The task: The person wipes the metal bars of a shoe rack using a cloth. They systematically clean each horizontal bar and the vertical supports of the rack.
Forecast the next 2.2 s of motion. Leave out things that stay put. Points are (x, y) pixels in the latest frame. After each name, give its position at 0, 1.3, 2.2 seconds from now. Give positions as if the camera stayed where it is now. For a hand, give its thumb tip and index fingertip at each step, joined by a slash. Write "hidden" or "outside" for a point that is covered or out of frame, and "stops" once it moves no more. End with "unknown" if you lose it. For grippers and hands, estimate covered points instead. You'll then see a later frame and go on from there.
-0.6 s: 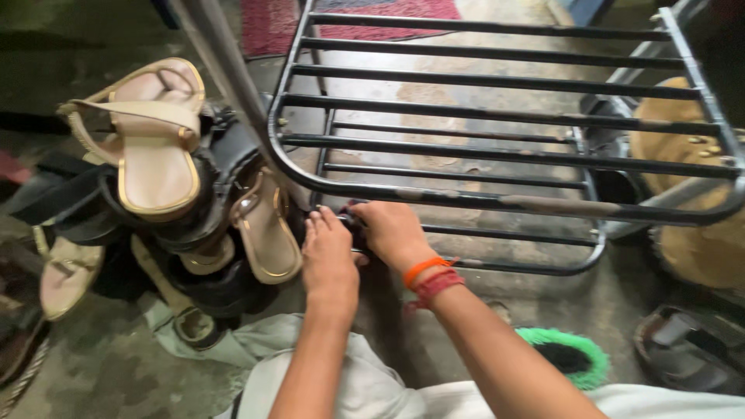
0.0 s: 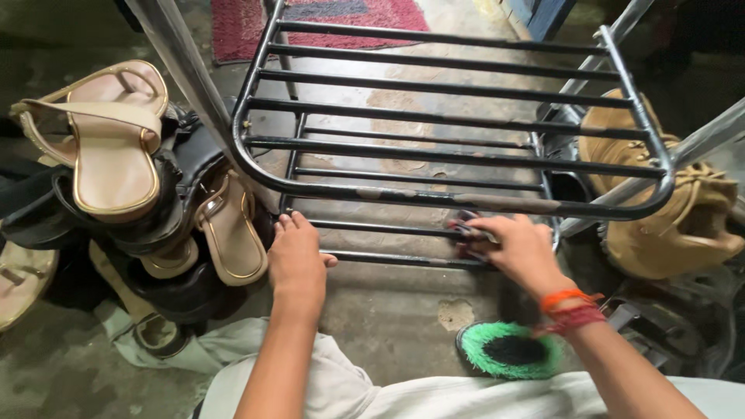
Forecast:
dark patterned cloth: (471, 236) (461, 239) (505, 240)
left hand: (328, 261)/(292, 212) (326, 262)/(295, 218) (331, 259)/(310, 209)
right hand: (468, 248)/(464, 224) (464, 253)/(449, 225) (505, 253)/(495, 228)

